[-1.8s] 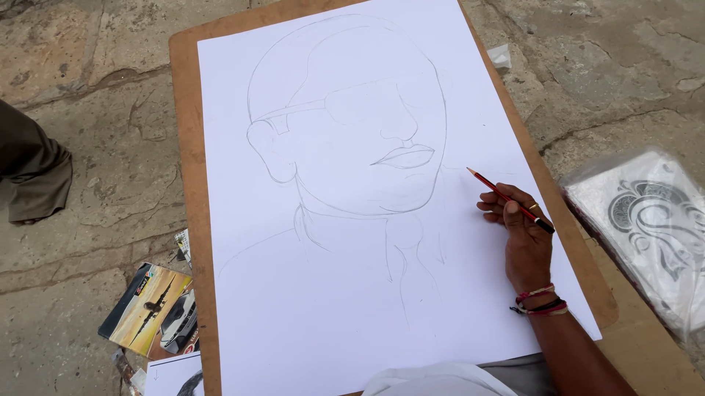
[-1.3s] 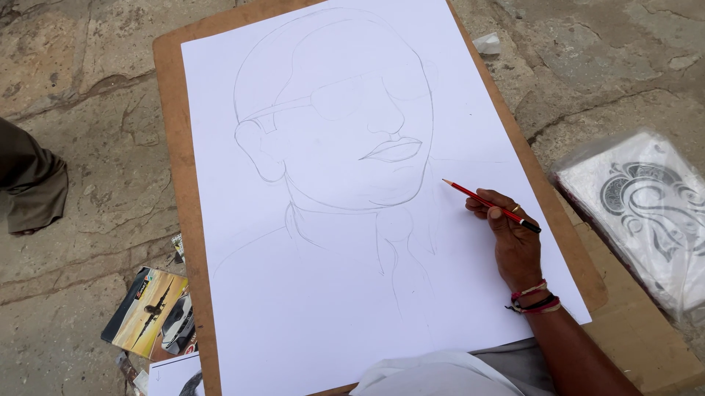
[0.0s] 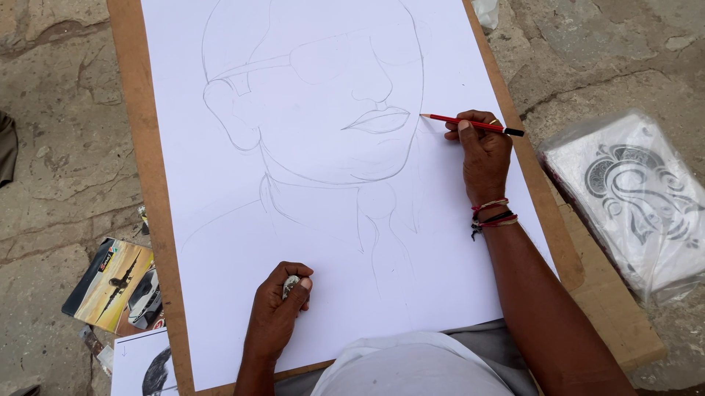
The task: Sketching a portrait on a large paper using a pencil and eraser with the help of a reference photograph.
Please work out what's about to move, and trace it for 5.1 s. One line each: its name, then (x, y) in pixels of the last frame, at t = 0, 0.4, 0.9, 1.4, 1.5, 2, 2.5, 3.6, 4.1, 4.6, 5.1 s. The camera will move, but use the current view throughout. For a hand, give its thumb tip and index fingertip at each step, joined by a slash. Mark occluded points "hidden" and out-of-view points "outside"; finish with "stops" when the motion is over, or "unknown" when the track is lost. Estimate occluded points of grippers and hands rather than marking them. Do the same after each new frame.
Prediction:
red and black pencil: (473, 124) (473, 128) (468, 142) (468, 153) (468, 155) (464, 167) (457, 177) (551, 267) (568, 275) (527, 284) (451, 295)
small worn eraser: (291, 286) (289, 287) (289, 287) (289, 286) (289, 286) (287, 285) (289, 285) hidden hidden (120, 346) (255, 265)
large white paper with portrait sketch: (336, 148) (336, 148) (336, 148) (336, 148) (336, 148) (336, 148) (336, 148) (337, 152) (345, 154) (322, 145) (332, 102)
left hand: (309, 277)/(314, 278) (308, 278)/(314, 277) (307, 280)/(312, 278) (307, 279)/(313, 278) (307, 280)/(312, 278) (306, 279)/(311, 277) (307, 278)/(312, 276) (317, 350)/(307, 305) (219, 335)/(183, 329) (148, 327)/(149, 330) (261, 243)/(261, 229)
right hand: (462, 121)/(457, 119) (462, 125)/(455, 124) (458, 139)/(451, 137) (457, 150)/(451, 149) (458, 152)/(451, 151) (453, 165)/(447, 163) (447, 175)/(440, 173) (531, 286)/(532, 254) (536, 286)/(552, 255) (512, 322)/(510, 279) (442, 325)/(433, 291)

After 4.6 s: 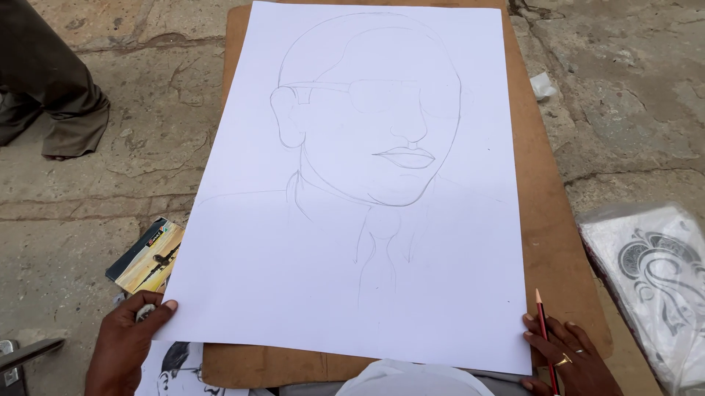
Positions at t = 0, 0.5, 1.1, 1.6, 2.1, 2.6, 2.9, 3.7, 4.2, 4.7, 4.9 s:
red and black pencil: (545, 341) (467, 335) (451, 270) (431, 234) (430, 236) (432, 237) stops
small worn eraser: (144, 314) (287, 262) (270, 205) (257, 160) (380, 162) (368, 175) (359, 199) (368, 223) (361, 189) (369, 180) (369, 211)
large white paper with portrait sketch: (366, 167) (385, 130) (420, 189) (443, 178) stops
left hand: (173, 301)/(172, 305) (299, 242)/(299, 231) (210, 226)/(216, 219) (263, 169)/(263, 141) (368, 164)/(378, 161) (362, 177)/(360, 178) (357, 203)/(352, 202) (367, 228)/(359, 224) (357, 192)/(355, 189) (365, 183)/(363, 180) (368, 216)/(364, 211)
right hand: (524, 379)/(527, 333) (453, 363)/(450, 327) (428, 296)/(429, 262) (414, 256)/(416, 226) (413, 257)/(417, 230) (415, 258)/(422, 229) (416, 258)/(423, 228) (418, 258)/(424, 230) stops

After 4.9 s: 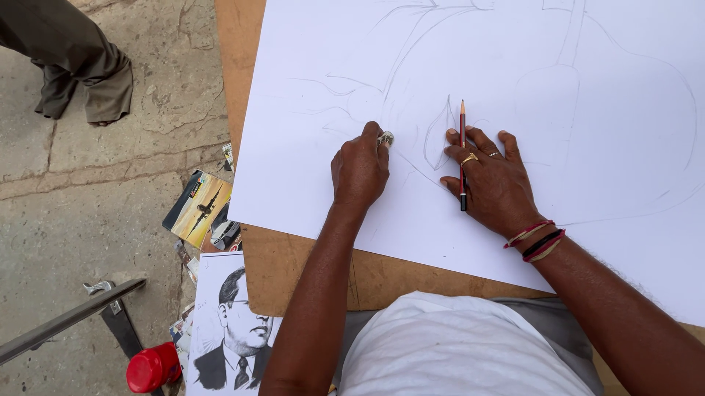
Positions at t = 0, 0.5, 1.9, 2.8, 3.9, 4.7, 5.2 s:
red and black pencil: (463, 156) (464, 157) (462, 157) (427, 137) (410, 108) (413, 105) (408, 117)
small worn eraser: (386, 139) (413, 170) (380, 100) (229, 227) (254, 216) (263, 212) (264, 212)
large white paper with portrait sketch: (469, 96) (469, 96) (469, 96) (454, 101) (447, 105) stops
left hand: (384, 144)/(380, 140) (411, 175)/(405, 169) (377, 102)/(374, 99) (231, 229)/(223, 222) (257, 219)/(252, 211) (266, 215)/(259, 208) (267, 214)/(261, 207)
right hand: (447, 183)/(451, 153) (448, 184)/(452, 154) (447, 185)/(450, 157) (406, 182)/(412, 127) (399, 108)/(393, 108) (400, 104)/(395, 104) (395, 119)/(389, 119)

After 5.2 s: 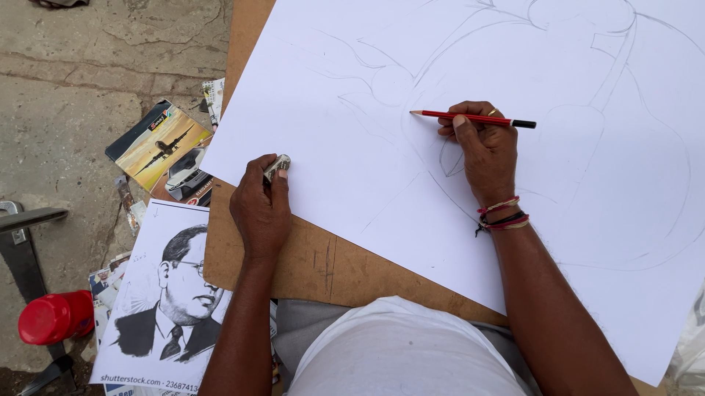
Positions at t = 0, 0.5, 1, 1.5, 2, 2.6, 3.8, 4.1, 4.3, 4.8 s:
red and black pencil: (474, 118) (473, 133) (490, 127) (472, 160) (468, 162) (530, 190) (512, 208) (511, 206) (510, 205) (503, 198)
small worn eraser: (277, 167) (278, 166) (289, 165) (428, 96) (413, 121) (279, 168) stops
left hand: (280, 171)/(273, 160) (282, 168)/(274, 159) (291, 170)/(285, 157) (424, 97)/(421, 95) (411, 122)/(408, 116) (282, 170)/(276, 162) stops
right hand: (459, 115)/(451, 112) (459, 130)/(450, 127) (476, 125)/(468, 118) (446, 180)/(461, 147) (443, 180)/(458, 148) (511, 187)/(500, 165) (489, 202)/(484, 195) (487, 201)/(483, 193) (486, 200)/(483, 192) (480, 192)/(476, 185)

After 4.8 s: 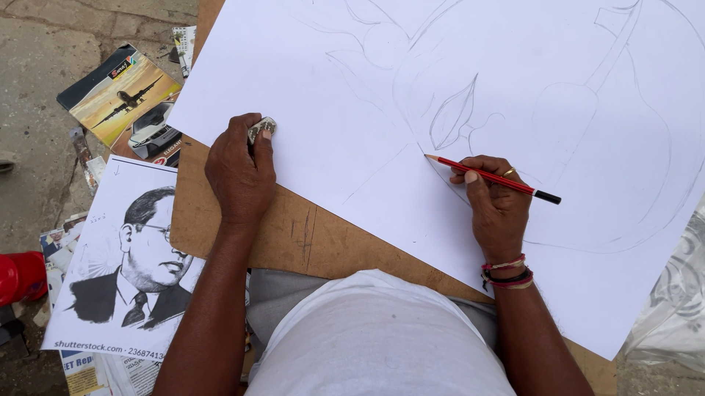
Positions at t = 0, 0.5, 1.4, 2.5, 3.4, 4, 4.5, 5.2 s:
red and black pencil: (492, 178) (489, 166) (477, 148) (459, 122) (476, 100) (467, 91) (468, 93) (462, 101)
right hand: (470, 171)/(465, 164) (466, 160)/(461, 153) (453, 142)/(449, 137) (437, 117)/(432, 112) (456, 93)/(453, 87) (453, 86)/(444, 83) (451, 87)/(444, 83) (447, 97)/(439, 95)

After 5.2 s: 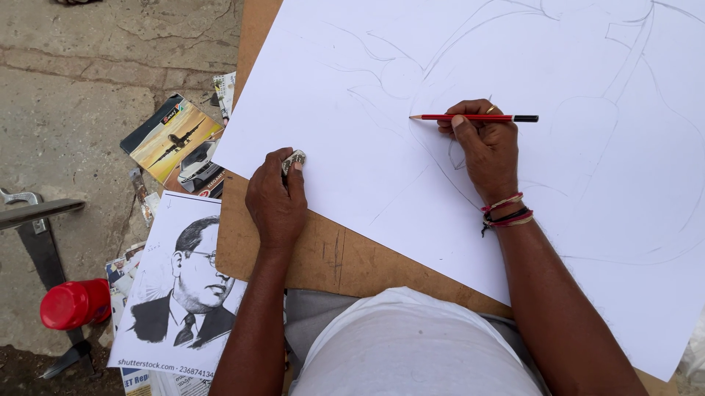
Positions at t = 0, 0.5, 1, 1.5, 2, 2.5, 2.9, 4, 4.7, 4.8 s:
red and black pencil: (474, 118) (475, 117) (482, 108) (483, 109) (476, 117) (485, 107) (480, 97) (508, 100) hidden hidden
small worn eraser: (293, 162) (294, 161) (294, 160) (294, 161) (293, 162) (293, 164) (292, 165) (277, 158) (232, 119) (240, 122)
large white paper with portrait sketch: (490, 109) (490, 109) (490, 109) (490, 109) (490, 109) (490, 109) (490, 109) (490, 109) (510, 88) (514, 72)
left hand: (295, 164)/(289, 154) (296, 164)/(290, 154) (297, 163)/(290, 153) (296, 164)/(290, 154) (296, 164)/(290, 155) (296, 165)/(290, 156) (295, 168)/(288, 157) (278, 159)/(269, 147) (235, 121)/(229, 115) (239, 125)/(239, 118)
right hand: (458, 115)/(450, 113) (460, 114)/(451, 113) (466, 102)/(458, 101) (469, 102)/(460, 101) (460, 113)/(452, 112) (468, 104)/(459, 103) (464, 93)/(456, 93) (500, 98)/(493, 91) unknown

